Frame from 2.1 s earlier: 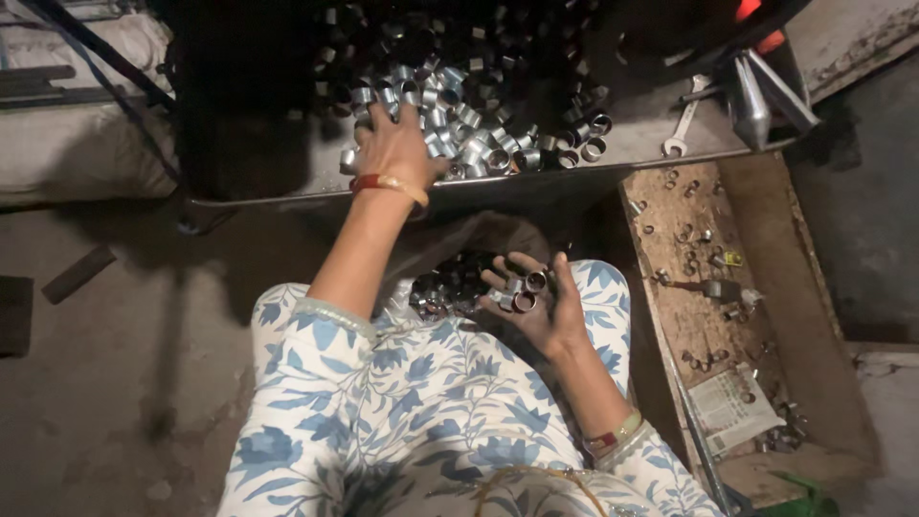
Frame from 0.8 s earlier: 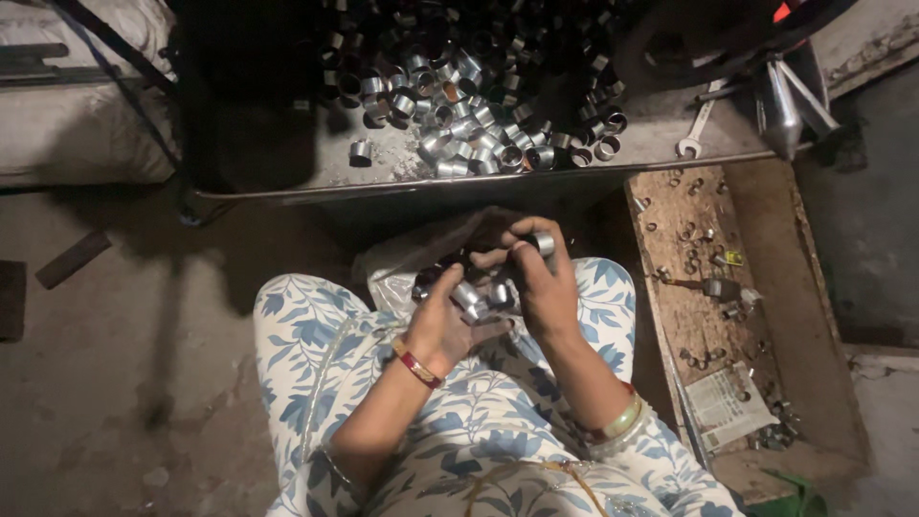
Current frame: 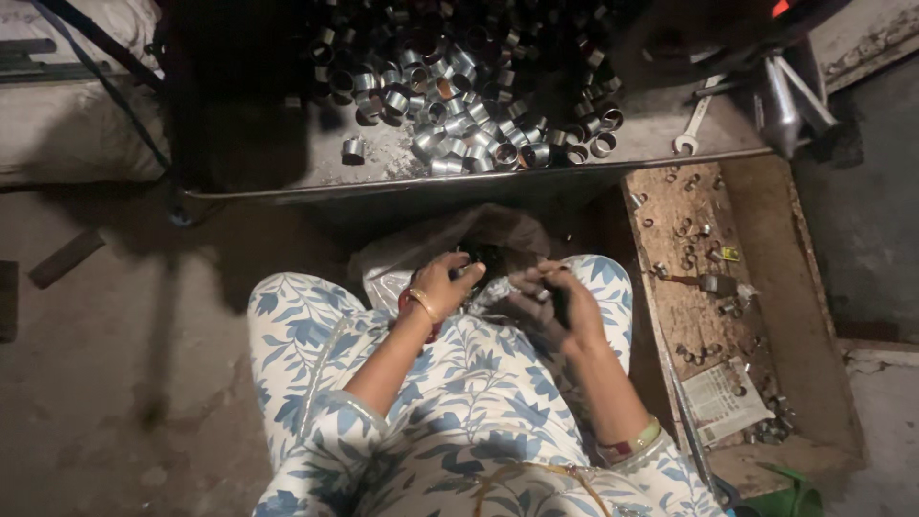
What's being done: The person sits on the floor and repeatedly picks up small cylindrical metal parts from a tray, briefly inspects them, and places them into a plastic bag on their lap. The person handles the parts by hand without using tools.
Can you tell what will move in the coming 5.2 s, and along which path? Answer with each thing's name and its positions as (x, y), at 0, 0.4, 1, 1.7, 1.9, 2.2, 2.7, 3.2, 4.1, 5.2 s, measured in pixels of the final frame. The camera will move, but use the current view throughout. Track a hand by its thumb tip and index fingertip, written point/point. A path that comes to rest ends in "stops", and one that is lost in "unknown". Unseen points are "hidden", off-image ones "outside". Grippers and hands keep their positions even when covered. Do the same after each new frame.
handful of metal rings: (549, 294) (509, 309) (510, 328) (517, 251) (523, 251) (620, 211) hidden hidden hidden hidden
handful of metal rings: hidden hidden (375, 124) (459, 286) (457, 283) (438, 273) hidden hidden hidden hidden
handful of metal rings: hidden hidden hidden hidden hidden hidden (396, 138) (370, 120) (455, 267) hidden
left hand: (481, 266)/(468, 258) (484, 242)/(479, 217) (390, 141)/(376, 114) (425, 261)/(456, 255) (443, 260)/(466, 258) (454, 264)/(441, 249) (413, 172)/(404, 128) (362, 109)/(364, 101) (456, 268)/(457, 260) (398, 163)/(396, 136)
right hand: (551, 274)/(545, 270) (507, 271)/(490, 285) (507, 294)/(492, 310) (530, 230)/(487, 215) (528, 231)/(491, 215) (608, 194)/(608, 175) (569, 128)/(577, 104) (625, 107)/(631, 82) (562, 178)/(573, 159) (581, 147)/(594, 126)

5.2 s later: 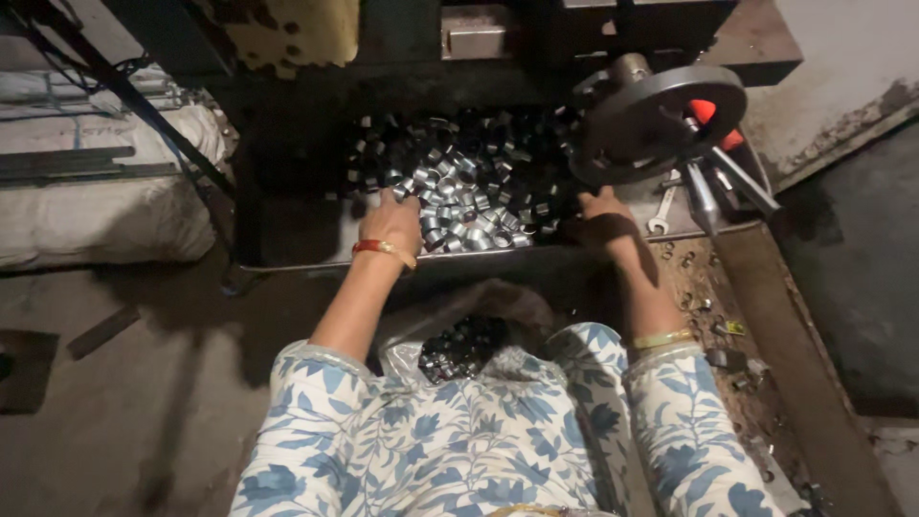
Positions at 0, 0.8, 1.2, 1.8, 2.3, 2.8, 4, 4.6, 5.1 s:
handful of metal rings: (398, 197) (460, 310) (457, 325) (459, 339) hidden hidden hidden hidden hidden
handful of metal rings: hidden (492, 270) (508, 271) (515, 252) hidden hidden hidden hidden hidden
handful of metal rings: hidden hidden hidden hidden (411, 196) (417, 224) (457, 346) hidden hidden
left hand: (410, 236)/(409, 213) (439, 291)/(463, 281) (437, 302)/(464, 292) (478, 336)/(468, 299) (451, 246)/(432, 203) (407, 220)/(394, 193) (463, 327)/(470, 322) (456, 239)/(437, 184) (450, 233)/(444, 189)
right hand: (574, 222)/(586, 204) (486, 281)/(492, 256) (507, 277)/(516, 257) (507, 264)/(528, 237) (537, 205)/(542, 195) (576, 193)/(580, 182) (499, 314)/(492, 298) (571, 208)/(582, 202) (565, 205)/(579, 206)

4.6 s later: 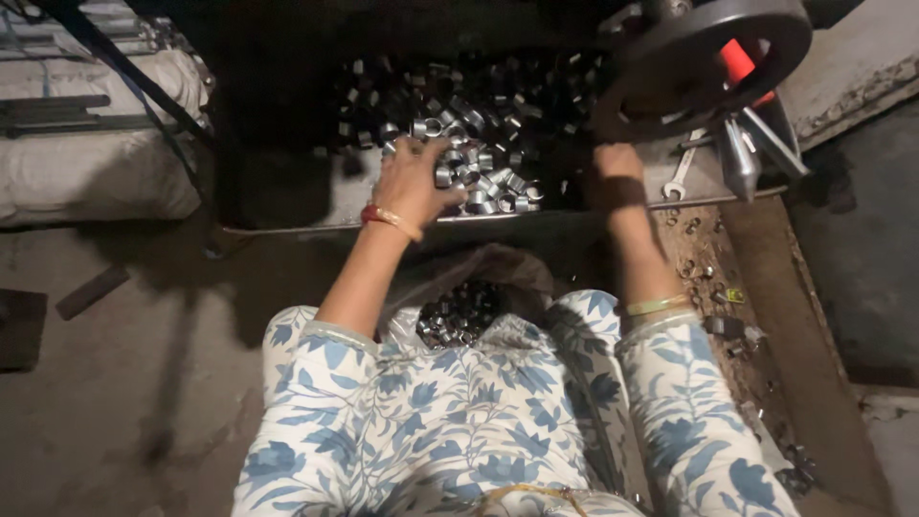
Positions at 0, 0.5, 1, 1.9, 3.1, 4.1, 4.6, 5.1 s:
handful of metal rings: (435, 161) (432, 143) (440, 149) (482, 302) hidden hidden hidden hidden
handful of metal rings: hidden hidden hidden hidden (428, 168) (475, 295) hidden hidden
left hand: (465, 198)/(445, 138) (458, 192)/(451, 144) (454, 170)/(454, 147) (492, 305)/(502, 274) (406, 159)/(425, 126) (479, 302)/(488, 274) (312, 180)/(292, 153) (302, 124)/(267, 95)
right hand: (585, 166)/(596, 159) (578, 162)/(592, 164) (584, 158)/(593, 159) (581, 150)/(597, 155) (587, 144)/(598, 131) (577, 141)/(593, 129) stops

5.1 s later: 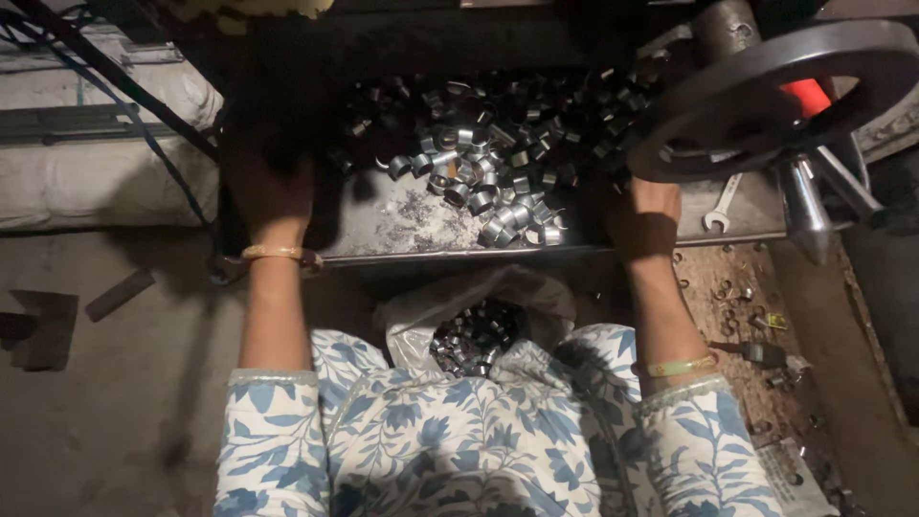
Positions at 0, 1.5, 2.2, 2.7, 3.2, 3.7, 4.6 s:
handful of metal rings: hidden (424, 194) (506, 364) (487, 374) (427, 365) (464, 383) (467, 380)
handful of metal rings: hidden hidden hidden hidden hidden (559, 183) (495, 320)
left hand: (309, 153)/(274, 124) (400, 206)/(415, 162) (496, 392)/(508, 347) (473, 383)/(489, 350) (428, 373)/(437, 346) (439, 352)/(472, 350) (444, 348)/(484, 332)
right hand: (603, 175)/(622, 163) (607, 180)/(629, 172) (526, 336)/(506, 338) (531, 337)/(501, 342) (520, 326)/(492, 319) (537, 200)/(559, 154) (528, 311)/(518, 313)

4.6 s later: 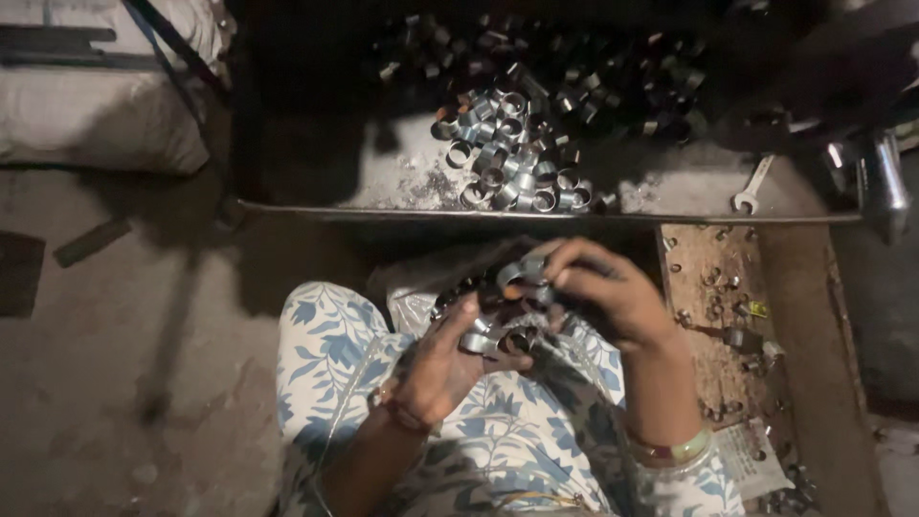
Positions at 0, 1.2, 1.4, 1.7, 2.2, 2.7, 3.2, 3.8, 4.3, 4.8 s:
handful of metal rings: (526, 280) (539, 339) (546, 346) (542, 341) (541, 346) (564, 336) (632, 190) hidden hidden hidden
handful of metal rings: hidden (479, 128) (465, 120) (450, 126) (481, 313) (482, 318) (474, 307) (474, 313) (477, 322) (486, 330)
left hand: (471, 305)/(509, 293) (527, 204)/(502, 134) (495, 191)/(495, 144) (467, 139)/(469, 110) (460, 289)/(495, 289) (470, 302)/(490, 293) (471, 291)/(484, 281) (464, 296)/(475, 293) (462, 277)/(492, 278) (460, 288)/(505, 285)
right hand: (560, 274)/(550, 275) (549, 307)/(531, 322) (553, 306)/(522, 308) (552, 301)/(522, 311) (555, 304)/(523, 304) (576, 299)/(550, 298) (621, 213)/(620, 169) (622, 164)/(619, 141) (480, 333)/(474, 284) (586, 267)/(557, 259)

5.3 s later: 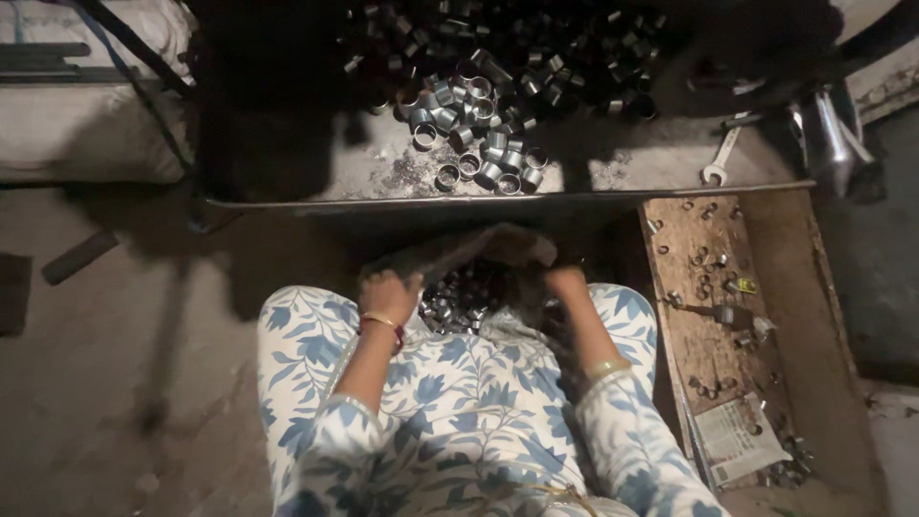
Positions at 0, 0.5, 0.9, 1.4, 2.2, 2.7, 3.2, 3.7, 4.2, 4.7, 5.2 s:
translucent plastic bag: (467, 281) (464, 277) (447, 261) (452, 276) (453, 305) stops
handful of metal rings: hidden hidden hidden hidden (439, 128) (412, 127) (453, 306) (458, 308) hidden hidden hidden
handful of metal rings: hidden hidden hidden hidden hidden (576, 146) (519, 248) (553, 243) hidden hidden hidden
handful of metal rings: hidden hidden hidden hidden hidden hidden hidden hidden (438, 115) (486, 131) (486, 134)
handful of metal rings: hidden hidden hidden hidden hidden hidden hidden hidden hidden (533, 145) (557, 134)
left hand: (420, 276)/(392, 281) (394, 289)/(381, 300) (329, 263)/(326, 269) (456, 323)/(445, 306) (475, 186)/(467, 135) (418, 86)/(410, 54) (428, 269)/(463, 261) (441, 269)/(451, 252) (470, 168)/(461, 109) (501, 154)/(498, 111) (458, 137)/(475, 93)
right hand: (533, 257)/(538, 256) (533, 276)/(544, 274) (545, 268)/(563, 260) (486, 322)/(488, 315) (524, 188)/(550, 131) (573, 121)/(563, 132) (524, 243)/(521, 210) (581, 210)/(558, 200) (503, 183)/(541, 158) (531, 142)/(558, 118) (561, 117)/(552, 109)

